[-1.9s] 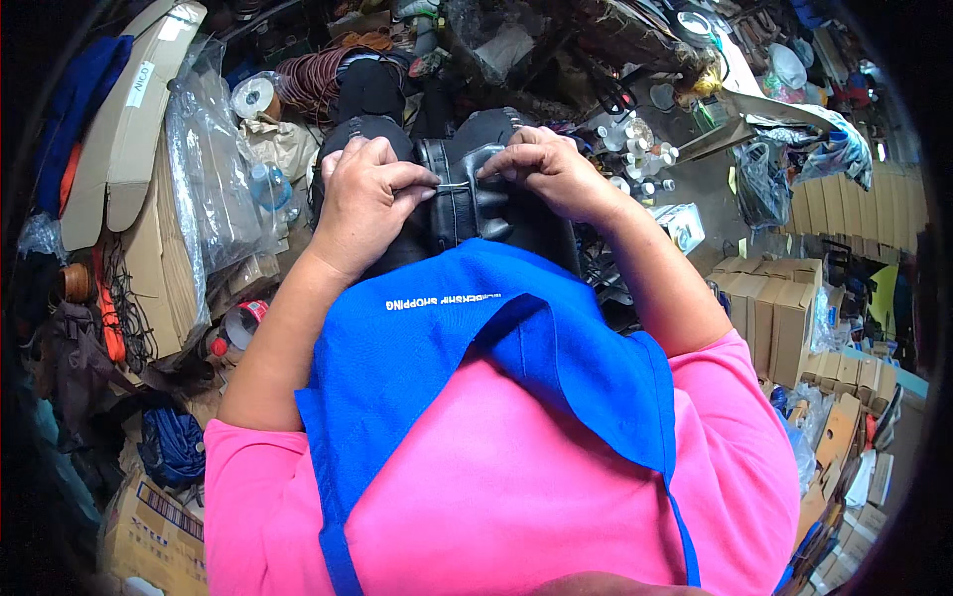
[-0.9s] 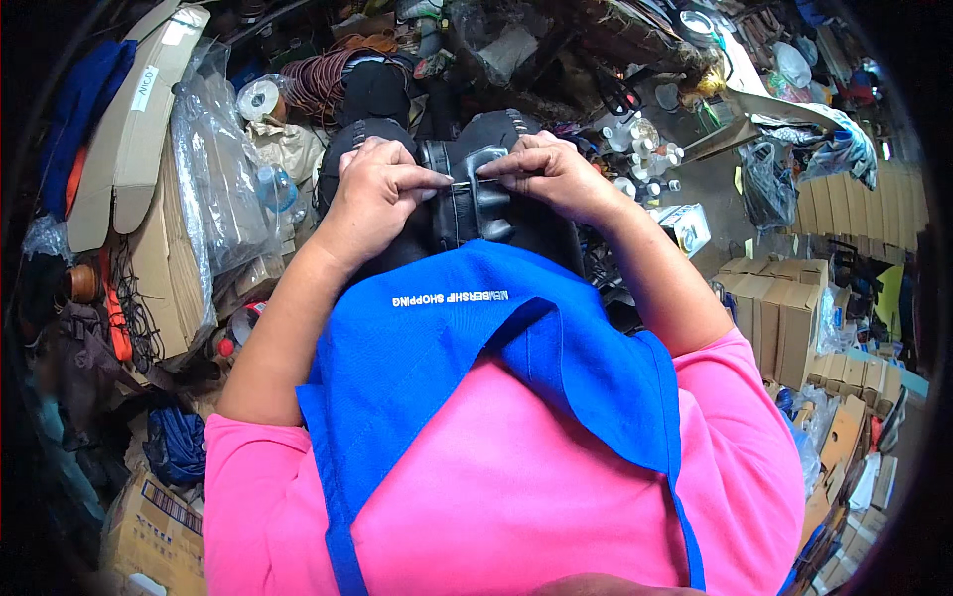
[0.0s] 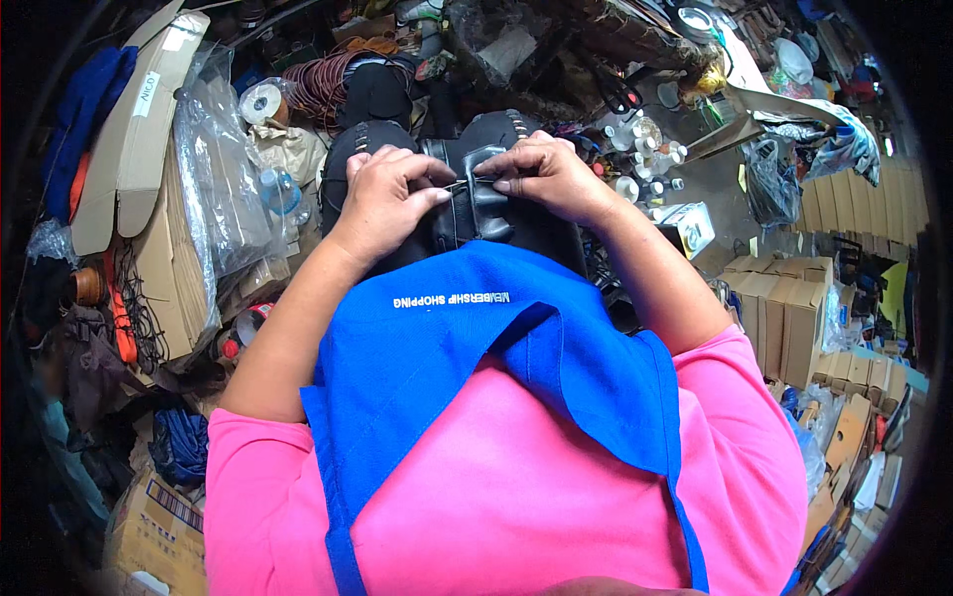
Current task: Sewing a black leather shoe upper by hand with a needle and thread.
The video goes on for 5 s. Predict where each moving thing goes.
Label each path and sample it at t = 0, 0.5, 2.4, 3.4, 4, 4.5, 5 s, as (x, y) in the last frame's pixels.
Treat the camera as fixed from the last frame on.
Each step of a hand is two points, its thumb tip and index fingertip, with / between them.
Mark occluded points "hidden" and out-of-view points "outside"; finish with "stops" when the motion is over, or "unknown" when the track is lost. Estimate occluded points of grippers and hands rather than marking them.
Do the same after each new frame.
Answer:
metal sewing needle: (457, 183) (472, 178) hidden (623, 173) (497, 169) (497, 190) (489, 182)
metal sewing needle: (484, 179) (456, 180) hidden hidden (466, 161) hidden hidden
black sewing thread: (456, 192) (459, 189) (428, 194) (442, 183) (472, 174) stops
left hand: (440, 197)/(444, 181) (453, 185)/(442, 174) (65, 266)/(59, 252) (212, 207)/(205, 213) (453, 194)/(466, 156) (453, 182)/(470, 149) (450, 181)/(467, 147)
right hand: (500, 189)/(484, 170) (482, 179)/(488, 174) (741, 203)/(743, 184) (618, 175)/(617, 172) (500, 181)/(499, 161) (532, 198)/(515, 185) (515, 192)/(503, 179)

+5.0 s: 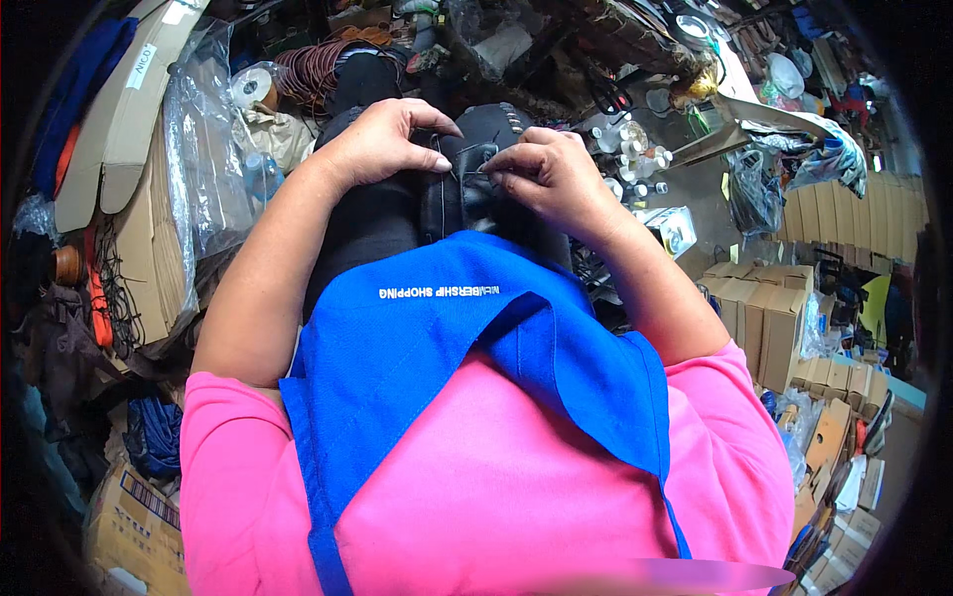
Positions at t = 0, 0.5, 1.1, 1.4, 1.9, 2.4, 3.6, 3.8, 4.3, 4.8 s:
metal sewing needle: (478, 173) (472, 170) (460, 181) (464, 181) (462, 181) (466, 179) (499, 171) (494, 170) hidden hidden
metal sewing needle: hidden hidden (419, 179) (443, 182) (447, 182) (448, 181) (448, 180) (454, 179) (460, 175) (471, 173)
black sewing thread: (460, 158) (457, 160) (438, 178) (443, 182) (444, 184) (444, 184) (469, 174) (473, 174) (492, 170) (477, 150)
left hand: (439, 170)/(457, 137) (442, 169)/(456, 136) (371, 181)/(394, 162) (407, 190)/(424, 180) (408, 191)/(430, 184) (410, 194)/(433, 179) (422, 192)/(431, 177) (419, 194)/(434, 180) (410, 189)/(439, 175) (428, 182)/(448, 168)
right hand: (503, 184)/(492, 170) (482, 177)/(478, 166) (510, 189)/(479, 176) (519, 181)/(479, 173) (499, 182)/(477, 172) (491, 186)/(473, 167) (511, 153)/(511, 143) (508, 182)/(504, 160) (529, 165)/(534, 154) (502, 121)/(504, 112)

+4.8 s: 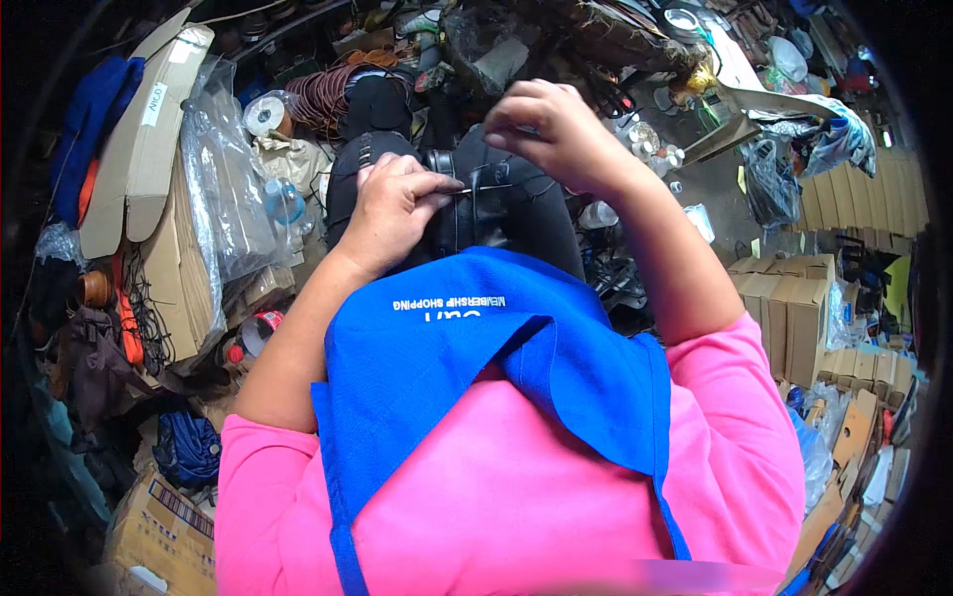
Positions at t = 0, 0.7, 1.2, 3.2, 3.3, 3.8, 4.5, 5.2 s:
metal sewing needle: hidden (479, 188) (452, 196) hidden hidden hidden hidden hidden
black sewing thread: (479, 167) (462, 157) (460, 157) (416, 209) (430, 198) (433, 203) (439, 196) (452, 182)
left hand: (436, 200)/(454, 186) (438, 206)/(443, 187) (445, 201)/(440, 191) (80, 231)/(80, 211) (175, 207)/(184, 173) (389, 232)/(376, 220) (243, 216)/(227, 244) (407, 181)/(424, 140)
right hand: (500, 137)/(502, 127) (492, 196)/(489, 178) (479, 191)/(488, 184) (764, 160)/(764, 141) (666, 153)/(661, 125) (525, 205)/(524, 186) (596, 175)/(614, 187) (503, 179)/(488, 147)

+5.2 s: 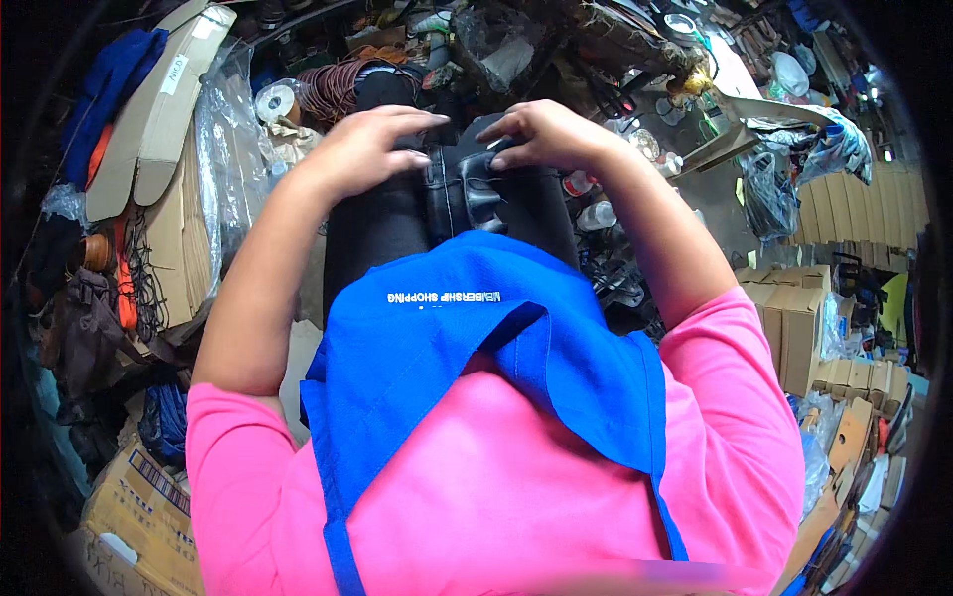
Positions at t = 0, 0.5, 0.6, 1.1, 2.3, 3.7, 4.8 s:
metal sewing needle: hidden (452, 144) (454, 143) (453, 145) (434, 159) (457, 176) (455, 173)
metal sewing needle: hidden hidden (497, 189) (487, 169) (472, 182) (475, 174) (475, 173)
black sewing thread: (454, 167) (470, 158) (473, 159) (470, 160) (450, 181) stops
left hand: (411, 162)/(430, 124) (450, 165)/(454, 141) (449, 166)/(456, 142) (448, 169)/(457, 143) (405, 165)/(418, 154) (426, 189)/(443, 173) (429, 185)/(437, 170)
right hand: (504, 166)/(491, 136) (537, 172)/(517, 153) (531, 191)/(517, 178) (511, 176)/(503, 161) (513, 194)/(486, 177) (497, 181)/(479, 166) (487, 183)/(477, 166)

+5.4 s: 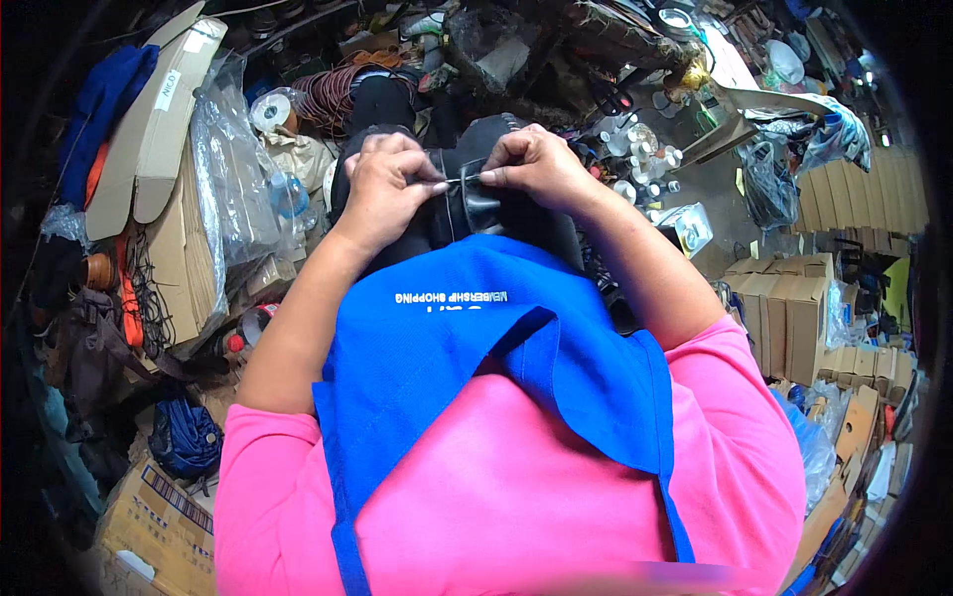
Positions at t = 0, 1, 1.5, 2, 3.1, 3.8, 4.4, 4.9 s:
metal sewing needle: (475, 177) hidden hidden hidden hidden hidden (497, 193) (491, 176)
black sewing thread: (456, 182) (430, 178) (431, 211) (424, 153) (445, 178) (455, 178) (475, 184) (469, 190)
left hand: (434, 185)/(428, 176) (193, 224)/(195, 215) (224, 222)/(246, 226) unknown
right hand: (491, 175)/(497, 170) (626, 132)/(623, 134) (579, 118)/(561, 136) (775, 210)/(779, 202) (543, 164)/(573, 174) (514, 159)/(504, 128) (535, 197)/(511, 178) (509, 183)/(506, 171)

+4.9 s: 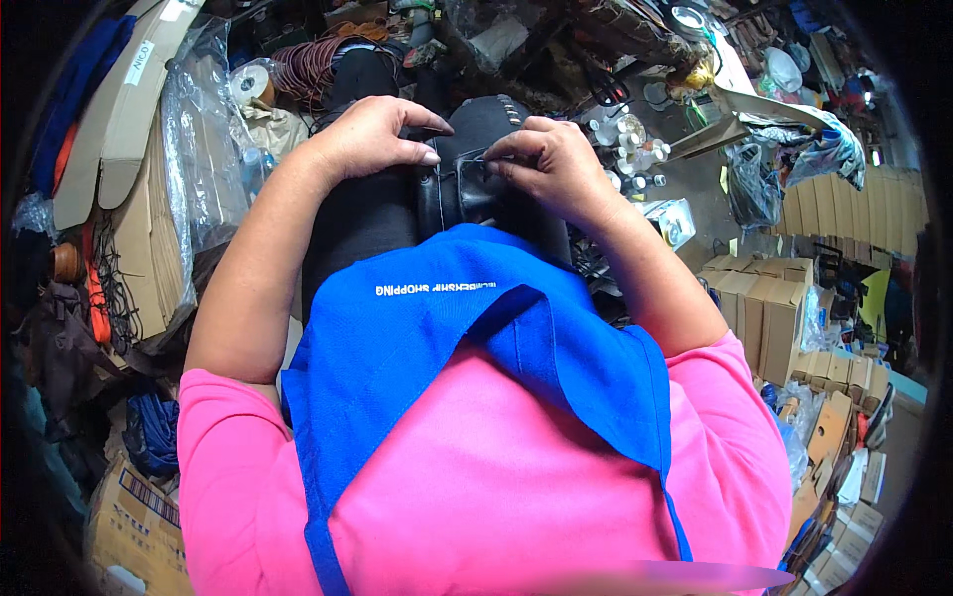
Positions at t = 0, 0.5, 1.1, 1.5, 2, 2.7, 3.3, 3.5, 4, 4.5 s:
metal sewing needle: (479, 161) (480, 156) (462, 170) (468, 167) (472, 171) (473, 172) (467, 173) (464, 173) (459, 173) hidden
black sewing thread: (454, 174) (453, 175) (447, 176) (453, 170) (458, 175) (456, 176) (445, 176) (453, 178) (452, 180) (367, 210)
left hand: (424, 160)/(444, 131) (429, 163)/(446, 131) (421, 169)/(438, 136) (431, 170)/(435, 142) (436, 169)/(446, 143) (432, 175)/(446, 144) (434, 172)/(443, 141) (439, 172)/(444, 143) (444, 167)/(449, 140) (307, 178)/(315, 159)
right hand: (498, 170)/(495, 157) (494, 166)/(486, 152) (475, 178)/(478, 164) (482, 174)/(482, 162) (494, 177)/(487, 166) (496, 180)/(491, 170) (471, 178)/(473, 167) (482, 179)/(486, 164) (481, 183)/(477, 171) (491, 196)/(469, 179)

